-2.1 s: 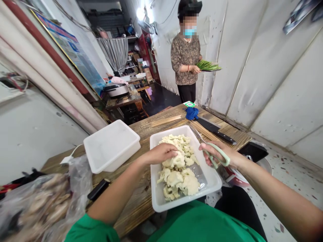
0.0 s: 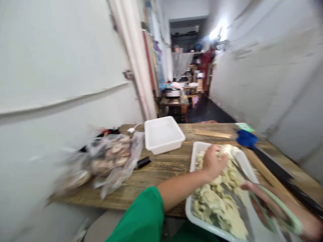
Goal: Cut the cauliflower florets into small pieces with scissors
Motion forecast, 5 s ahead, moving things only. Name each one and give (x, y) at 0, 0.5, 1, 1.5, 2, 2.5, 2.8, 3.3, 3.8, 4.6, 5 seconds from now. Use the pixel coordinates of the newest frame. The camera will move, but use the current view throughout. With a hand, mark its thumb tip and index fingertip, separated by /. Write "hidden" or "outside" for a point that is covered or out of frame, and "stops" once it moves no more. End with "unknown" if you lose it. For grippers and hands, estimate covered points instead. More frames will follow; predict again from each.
green-handled scissors: hidden hidden (253, 185) (254, 195) (253, 194) (258, 195) (258, 192) (254, 172) (243, 166) (253, 199) (256, 201)
cauliflower floret: (227, 152) (222, 150) (218, 148) (222, 150) (224, 151) (228, 153) (228, 154) (229, 157) (224, 160) (218, 150) (220, 150)

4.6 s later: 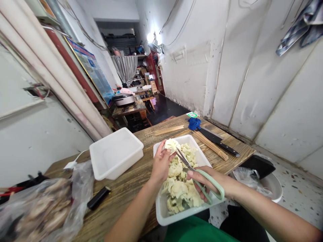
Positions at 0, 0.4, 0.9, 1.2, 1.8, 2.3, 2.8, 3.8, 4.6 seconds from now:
green-handled scissors: (198, 175) (200, 175) (199, 174) (199, 175) (199, 175) (199, 172) (193, 153) (189, 146) (196, 167)
cauliflower floret: (172, 145) (172, 145) (174, 146) (173, 146) (175, 147) (178, 149) (177, 150) (170, 151) (170, 146)
left hand: (171, 148)/(168, 141) (173, 148)/(168, 140) (173, 149)/(172, 142) (171, 148)/(169, 142) (172, 150)/(171, 144) (175, 150)/(174, 145) (172, 148)/(172, 146) (171, 151)/(169, 147) (171, 149)/(169, 142)
right hand: (187, 172)/(189, 184) (187, 177)/(200, 186) (186, 174)/(200, 186) (186, 177)/(200, 186) (185, 176)/(200, 186) (186, 170)/(193, 179) (180, 153)/(189, 159) (183, 154)/(182, 148) (185, 172)/(197, 177)

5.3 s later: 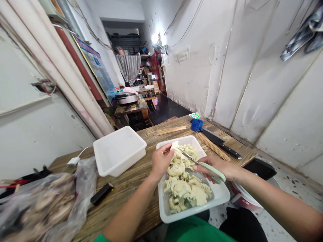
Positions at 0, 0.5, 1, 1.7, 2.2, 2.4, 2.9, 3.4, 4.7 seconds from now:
green-handled scissors: (202, 165) (202, 168) (205, 155) (193, 145) (197, 146) (201, 141) (203, 154) (201, 158) (202, 173)
cauliflower floret: (175, 146) (176, 149) (177, 151) (180, 153) (174, 152) (171, 150) hidden hidden hidden
cauliflower floret: (177, 169) (177, 169) (177, 169) (177, 169) (177, 169) (177, 169) (181, 166) (192, 159) (179, 148)
left hand: (175, 149)/(174, 143) (176, 151)/(176, 146) (176, 152)/(175, 149) (178, 153)/(178, 150) (174, 152)/(173, 151) (169, 146)/(168, 142) (181, 171)/(178, 165) (183, 166)/(183, 152) (177, 157)/(173, 139)
right hand: (193, 171)/(204, 174) (190, 173)/(205, 177) (194, 155)/(198, 160) (181, 147)/(187, 146) (188, 147)/(191, 147) (191, 142)/(195, 143) (193, 153)/(197, 156) (191, 161)/(195, 158) (191, 177)/(201, 184)

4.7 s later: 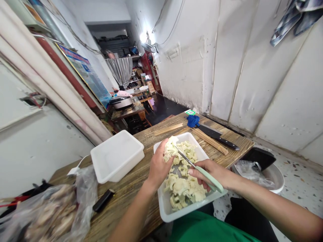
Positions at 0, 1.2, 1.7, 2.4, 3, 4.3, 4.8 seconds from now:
green-handled scissors: (198, 169) (198, 173) (202, 173) (196, 173) (200, 163) (183, 154) (192, 144)
cauliflower floret: (171, 147) (167, 147) (168, 146) (169, 148) (169, 147) (171, 155) (165, 150)
left hand: (173, 156)/(167, 139) (174, 154)/(163, 140) (169, 148)/(164, 139) (173, 152)/(169, 141) (170, 148)/(170, 142) (175, 154)/(178, 150) (165, 148)/(166, 145)
right hand: (187, 175)/(198, 180) (190, 169)/(192, 182) (192, 173)/(202, 187) (185, 173)/(194, 181) (189, 166)/(193, 169) (181, 159)/(180, 156) (185, 139)/(186, 146)

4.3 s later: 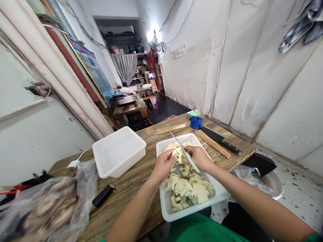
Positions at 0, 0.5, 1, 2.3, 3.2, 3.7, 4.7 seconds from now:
green-handled scissors: (187, 155) (196, 146) (195, 169) (194, 163) (217, 164) (219, 165) (225, 175)
cauliflower floret: (178, 155) (172, 149) (167, 145) (169, 145) hidden hidden hidden
left hand: (179, 154)/(182, 150) (169, 147)/(170, 144) (166, 146)/(165, 141) (170, 147)/(170, 142) (189, 177)/(196, 176) (184, 154)/(186, 149) (185, 149)/(182, 140)
right hand: (184, 159)/(183, 156) (190, 140)/(189, 147) (185, 171)/(195, 172) (182, 164)/(194, 171) (211, 154)/(207, 165) (212, 157)/(208, 165) (219, 165)/(210, 176)

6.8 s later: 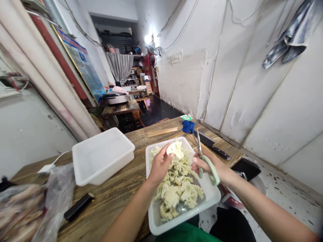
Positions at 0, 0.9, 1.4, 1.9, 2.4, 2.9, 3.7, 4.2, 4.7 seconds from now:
green-handled scissors: (204, 159) (189, 152) (194, 170) (191, 174) (196, 174) (197, 174) (189, 153) (192, 147) (192, 170)
cauliflower floret: (175, 149) (168, 158) (162, 151) (165, 150) (169, 153) (172, 153) (175, 160) (161, 156) (166, 154)
left hand: (173, 153)/(171, 142) (167, 160)/(170, 150) (162, 153)/(159, 147) (167, 154)/(164, 145) (170, 156)/(168, 144) (171, 156)/(170, 145) (179, 166)/(177, 152) (165, 158)/(165, 151) (168, 158)/(170, 150)
right hand: (191, 162)/(195, 162) (181, 159)/(182, 152) (182, 172)/(189, 177) (182, 177)/(189, 183) (184, 179)/(195, 185) (185, 177)/(195, 182) (178, 163)/(185, 152) (180, 155)/(186, 149) (190, 179)/(189, 168)

